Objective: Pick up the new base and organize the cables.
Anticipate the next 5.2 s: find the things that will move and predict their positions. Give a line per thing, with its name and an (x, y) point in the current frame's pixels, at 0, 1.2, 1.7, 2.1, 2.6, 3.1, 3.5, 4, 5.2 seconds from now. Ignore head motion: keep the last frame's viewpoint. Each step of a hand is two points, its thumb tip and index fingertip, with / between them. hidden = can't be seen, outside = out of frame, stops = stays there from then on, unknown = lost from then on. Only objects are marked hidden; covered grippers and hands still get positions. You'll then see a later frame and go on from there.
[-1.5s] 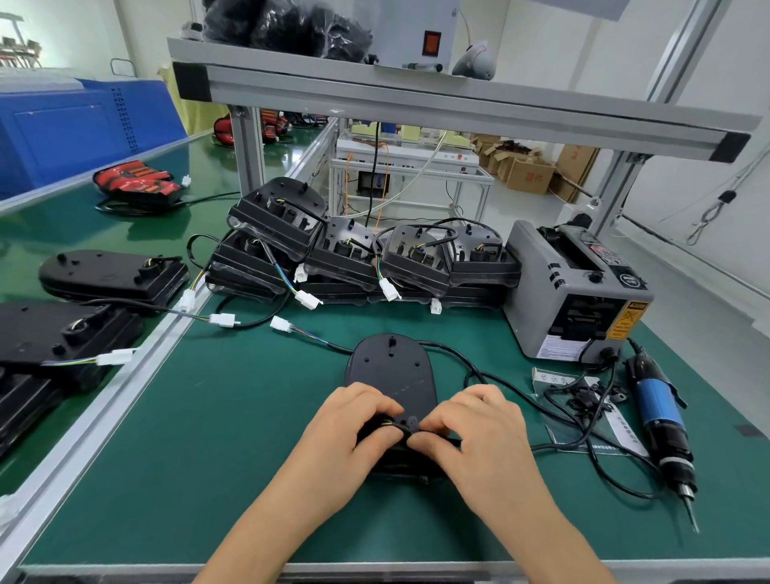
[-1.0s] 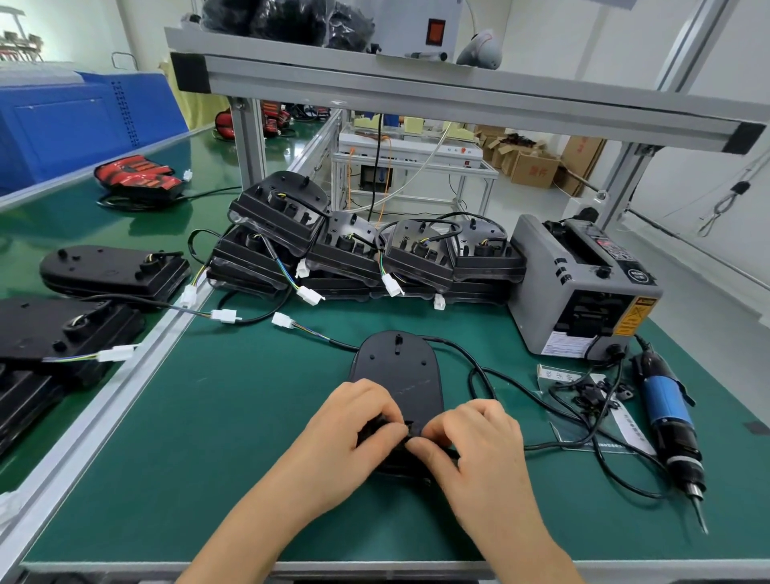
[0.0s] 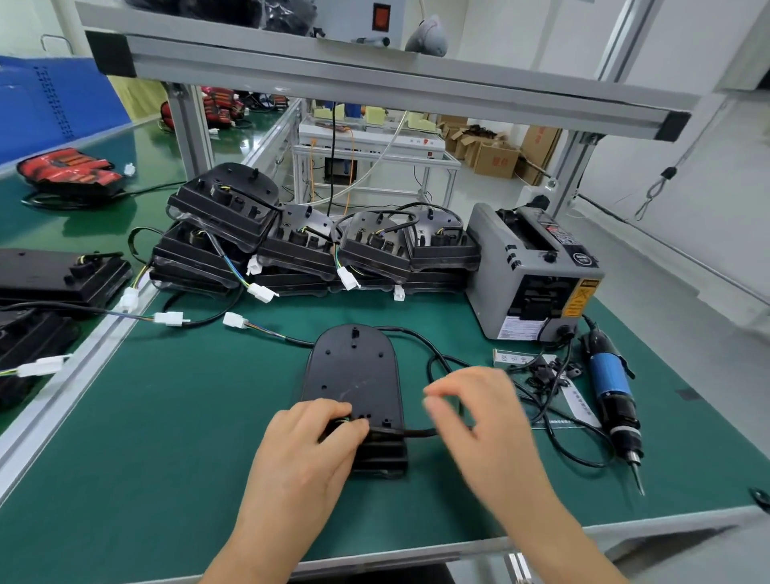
left hand: (349, 433)/(358, 426) (347, 439)/(361, 424) (358, 421)/(364, 426) (358, 422)/(363, 426) (355, 426)/(362, 431) (360, 427)/(352, 409) (365, 437)/(357, 430) (383, 429)/(376, 425) (379, 434)/(377, 432)
right hand: (429, 397)/(426, 398) (517, 358)/(516, 370) (371, 407)/(386, 414) (364, 405)/(377, 413) (363, 405)/(371, 410) (362, 405)/(369, 410) (370, 411)/(372, 414) (377, 419)/(375, 419) (381, 415)/(386, 416)

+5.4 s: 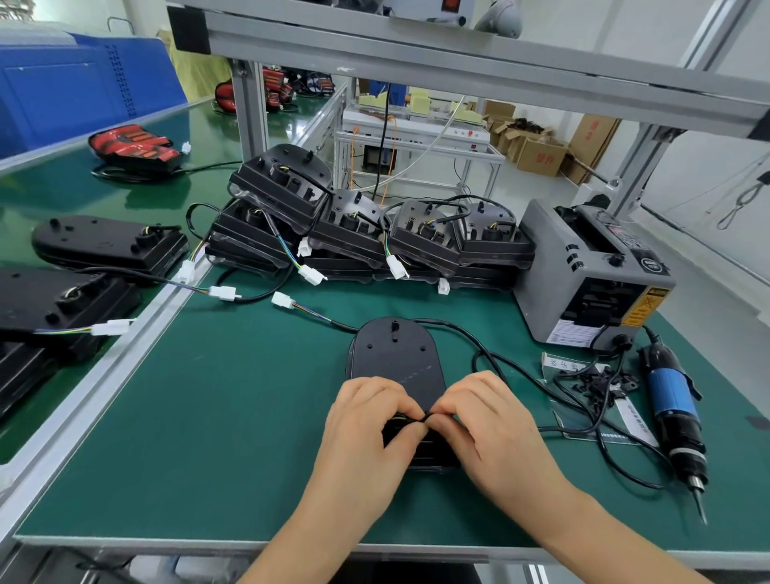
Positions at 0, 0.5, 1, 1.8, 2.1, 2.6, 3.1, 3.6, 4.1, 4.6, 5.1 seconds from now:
black plastic base with cable: (402, 382) (401, 388) (399, 388) (397, 387) (397, 387) (402, 389) (402, 389) (401, 389) (407, 396) stops
blue and black electric screwdriver: (674, 403) (674, 403) (674, 403) (674, 403) (674, 403) (674, 403) (674, 403) (674, 403) (674, 403) (719, 441) outside
left hand: (420, 426)/(427, 423) (405, 438)/(409, 417) (404, 437)/(403, 424) (408, 438)/(401, 424) (408, 434)/(423, 419) (396, 431)/(409, 431) (397, 437)/(407, 437) (399, 437)/(410, 439) (402, 437)/(405, 443) stops
right hand: (431, 406)/(437, 415) (423, 413)/(430, 416) (415, 412)/(426, 415) (409, 412)/(425, 407) (408, 414)/(429, 406) (409, 410)/(426, 417) (409, 403)/(424, 418) (403, 388)/(426, 413) (618, 351)/(639, 368) (650, 402)/(668, 401) (698, 324)/(668, 350)

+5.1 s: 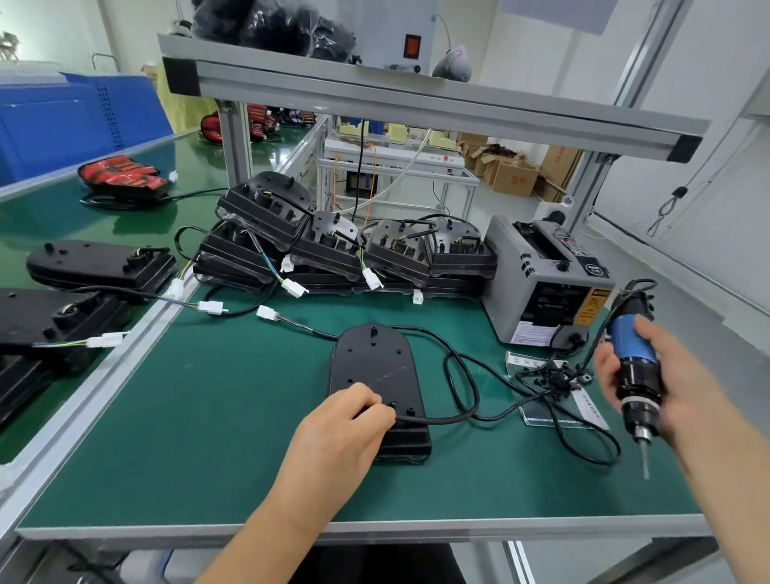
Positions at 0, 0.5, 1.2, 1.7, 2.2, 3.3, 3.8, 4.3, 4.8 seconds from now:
blue and black electric screwdriver: (635, 354) (479, 258) (432, 252) (428, 253) (413, 252) (427, 250) (604, 301) (643, 388) (618, 394)
right hand: (624, 315)/(604, 339) (489, 241)/(489, 250) (440, 245)/(445, 246) (433, 246)/(439, 245) (416, 253)/(418, 250) (415, 251)/(422, 247) (585, 277)/(588, 282) (609, 367)/(652, 381) (587, 371)/(629, 369)

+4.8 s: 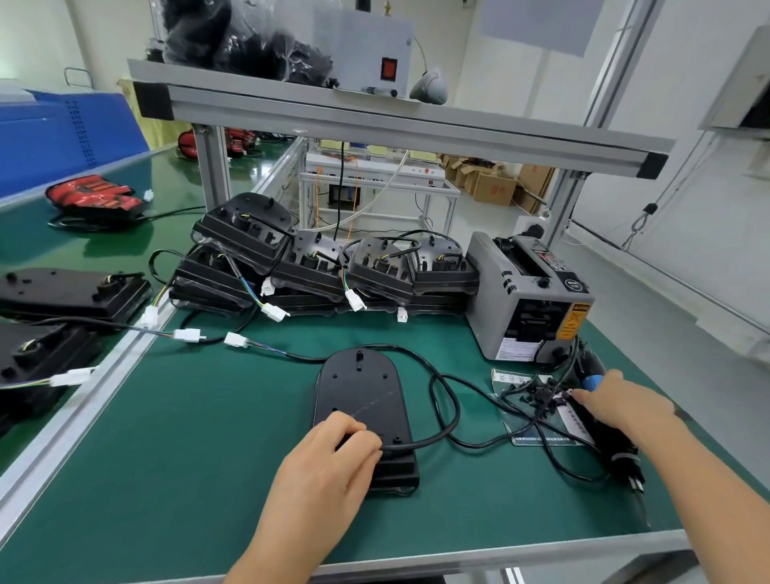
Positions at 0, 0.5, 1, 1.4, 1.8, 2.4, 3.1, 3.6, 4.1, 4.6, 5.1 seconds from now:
small piece of black tape: hidden hidden hidden hidden hidden hidden hidden hidden hidden (531, 329) (380, 379)
left hand: (374, 455)/(376, 454) (378, 453)/(380, 405) (394, 453)/(385, 415) (386, 450)/(381, 436) (384, 451)/(381, 436) (379, 452)/(383, 440) (383, 453)/(381, 447) (381, 451)/(381, 445) (381, 450)/(380, 448) (382, 452)/(381, 444) (316, 393)/(331, 387)
right hand: (572, 385)/(612, 381) (573, 396)/(618, 372) (573, 395)/(621, 363) (558, 372)/(581, 347) (386, 462)/(394, 452) (396, 453)/(406, 453) (556, 319)/(550, 317) (545, 317)/(552, 330) (543, 316)/(547, 324) (534, 327)/(534, 339) (381, 375)/(394, 382)

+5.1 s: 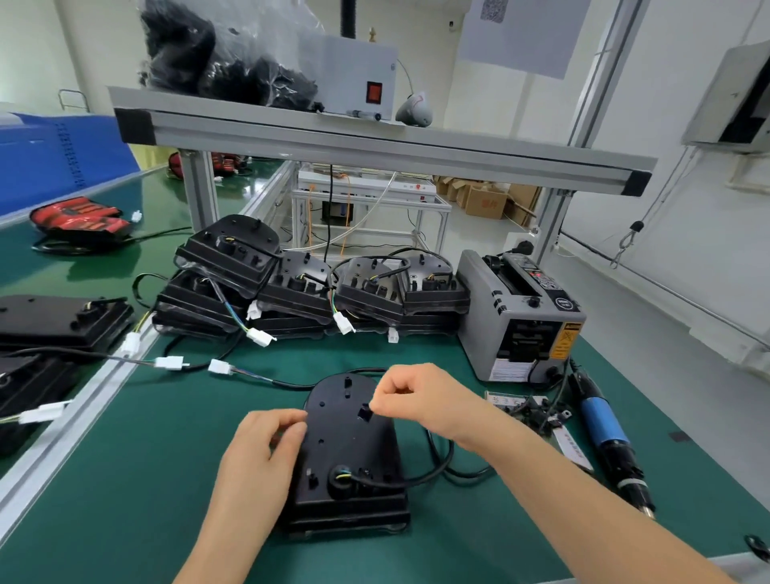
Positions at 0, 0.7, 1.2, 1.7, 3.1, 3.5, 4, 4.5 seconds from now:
small piece of black tape: (365, 412) (314, 441) (315, 441) (317, 441) (320, 454) stops
left hand: (300, 424)/(315, 418) (302, 437)/(302, 442) (299, 431)/(306, 411) (311, 427)/(305, 421) (276, 366)/(279, 343) (270, 394)/(291, 382) (263, 418)/(273, 419) (306, 488)/(315, 467)
right hand: (367, 404)/(381, 412) (322, 431)/(334, 440) (322, 427)/(335, 434) (322, 426)/(333, 432) (388, 421)/(382, 429) (355, 458)/(319, 435) (360, 446)/(343, 454) (399, 492)/(423, 432)

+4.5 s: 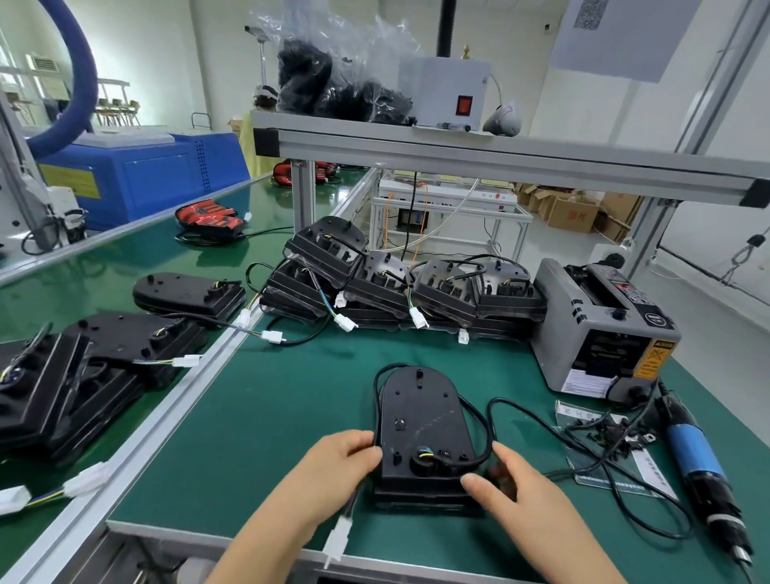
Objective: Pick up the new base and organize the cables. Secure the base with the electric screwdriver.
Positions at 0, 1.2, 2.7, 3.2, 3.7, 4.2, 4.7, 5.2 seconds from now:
black plastic base with cable: (423, 435) (238, 354) hidden (110, 317) stops
black plastic base with cable: (327, 249) (327, 249) (327, 249) (327, 249) (331, 240) (334, 230) (397, 368) (428, 436)
left hand: (379, 452)/(387, 438) (218, 386)/(195, 379) unknown
right hand: (463, 471)/(489, 425) (283, 342)/(282, 332) unknown

